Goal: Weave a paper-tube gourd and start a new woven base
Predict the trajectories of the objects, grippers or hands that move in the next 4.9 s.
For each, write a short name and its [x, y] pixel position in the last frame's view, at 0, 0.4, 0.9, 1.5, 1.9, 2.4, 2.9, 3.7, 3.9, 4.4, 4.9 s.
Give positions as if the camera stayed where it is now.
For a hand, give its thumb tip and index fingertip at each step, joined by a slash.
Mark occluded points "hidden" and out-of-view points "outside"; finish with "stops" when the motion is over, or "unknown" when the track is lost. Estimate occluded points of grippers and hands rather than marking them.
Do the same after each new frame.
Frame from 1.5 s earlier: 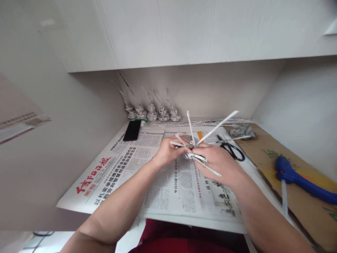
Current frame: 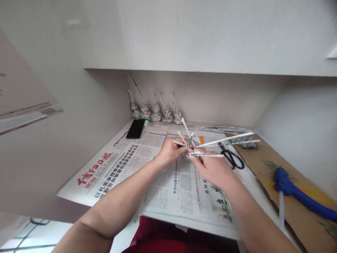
left hand: [194, 149]/[192, 148] [192, 147]/[190, 145] [193, 147]/[192, 145] [193, 148]/[194, 147] [191, 145]/[192, 145] stops
right hand: [192, 156]/[191, 158] [195, 147]/[197, 155] [197, 144]/[198, 148] [200, 142]/[203, 144] [198, 147]/[195, 140] [193, 148]/[191, 145] [195, 149]/[192, 149] [195, 150]/[193, 149] stops

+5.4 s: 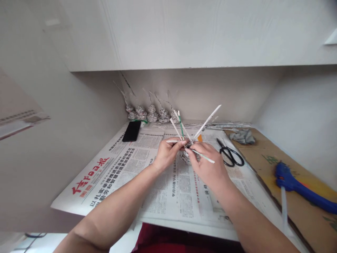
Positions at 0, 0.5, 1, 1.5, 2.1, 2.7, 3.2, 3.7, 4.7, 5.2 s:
woven paper-tube gourd with loose spokes: [185, 153] [185, 151] [185, 150] [184, 150] [188, 153] [190, 156] [188, 155] [190, 156] [190, 156] [194, 158]
left hand: [187, 142]/[189, 142] [184, 139]/[188, 142] [185, 139]/[188, 144] [184, 137]/[185, 143] [186, 144]/[185, 144] [186, 147]/[186, 146] [187, 147]/[186, 142] [189, 147]/[188, 144] [190, 146]/[188, 145] [192, 153]/[193, 152]
right hand: [189, 149]/[189, 152] [187, 151]/[187, 155] [186, 151]/[185, 152] [183, 155]/[183, 152] [191, 150]/[193, 143] [197, 147]/[194, 147] [195, 148]/[191, 147] [193, 146]/[192, 141] [195, 145]/[195, 144] [195, 144]/[194, 146]

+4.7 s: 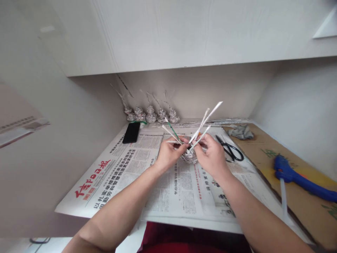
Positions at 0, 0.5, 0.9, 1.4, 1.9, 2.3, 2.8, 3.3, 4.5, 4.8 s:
woven paper-tube gourd with loose spokes: [190, 154] [194, 155] [196, 156] [198, 161] [190, 159] [190, 158] [190, 158] [189, 158] [193, 160] [193, 160]
left hand: [189, 144]/[188, 143] [192, 151]/[193, 150] [193, 151]/[194, 151] [195, 153]/[191, 148] [186, 144]/[184, 144] [189, 150]/[187, 143] [187, 154]/[185, 146] [187, 149]/[185, 144] [190, 149]/[188, 149] [189, 150]/[187, 149]

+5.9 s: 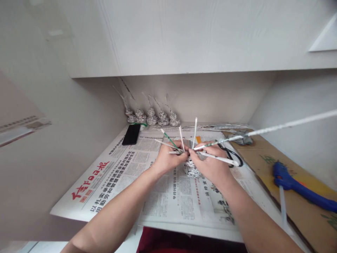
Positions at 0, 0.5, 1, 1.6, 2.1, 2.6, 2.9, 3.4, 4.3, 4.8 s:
woven paper-tube gourd with loose spokes: [192, 164] [191, 164] [191, 164] [192, 162] [193, 166] [199, 173] [194, 173] [193, 174] [194, 166] [185, 161]
left hand: [188, 154]/[189, 152] [188, 154]/[191, 151] [189, 153]/[191, 152] [188, 150]/[190, 149] [193, 161]/[192, 154] [195, 164]/[194, 157] [194, 160]/[193, 156] [194, 162]/[188, 154] [192, 157]/[187, 156] [188, 149]/[182, 149]
right hand: [193, 149]/[194, 152] [194, 151]/[195, 153] [196, 152]/[194, 152] [192, 147]/[194, 149] [193, 145]/[194, 147] [193, 144]/[194, 144] [191, 147]/[191, 146] [190, 150]/[188, 148] [192, 148]/[191, 151] [191, 152]/[187, 149]

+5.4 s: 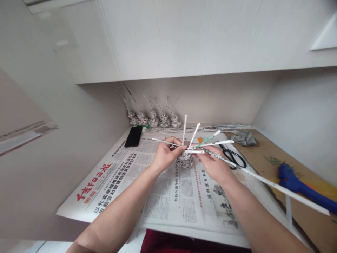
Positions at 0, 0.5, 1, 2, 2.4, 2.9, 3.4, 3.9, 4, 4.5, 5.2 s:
woven paper-tube gourd with loose spokes: [185, 158] [185, 158] [189, 161] [188, 163] stops
left hand: [188, 147]/[182, 148] [188, 150]/[187, 149] [189, 148]/[186, 147] [187, 153]/[184, 150] [188, 151]/[186, 149] [188, 151]/[187, 149] [187, 153]/[187, 154] [191, 156]/[187, 146] [191, 156]/[188, 147] [190, 155]/[185, 153] [188, 154]/[186, 152]
right hand: [195, 148]/[191, 147] [194, 147]/[192, 148] [195, 147]/[194, 148] [192, 152]/[190, 152] [191, 151]/[191, 151] [191, 150]/[191, 150] [191, 150]/[192, 151] [190, 150]/[190, 151] [190, 150]/[191, 150] [190, 152]/[195, 153] [193, 155]/[193, 154]

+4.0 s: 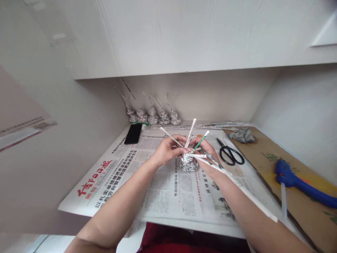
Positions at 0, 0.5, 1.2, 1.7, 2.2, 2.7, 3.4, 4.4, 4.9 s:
left hand: [190, 152]/[188, 144] [190, 151]/[185, 149] [188, 150]/[185, 148] [189, 152]/[187, 150] [189, 151]/[187, 150] [187, 149]/[185, 150] [189, 148]/[188, 146] stops
right hand: [190, 146]/[191, 146] [190, 148]/[195, 150] [193, 151]/[193, 150] [194, 151]/[198, 154] [196, 156]/[194, 159] [196, 151]/[193, 149] [194, 148]/[193, 146] [225, 147]/[199, 156] [193, 150]/[195, 148]

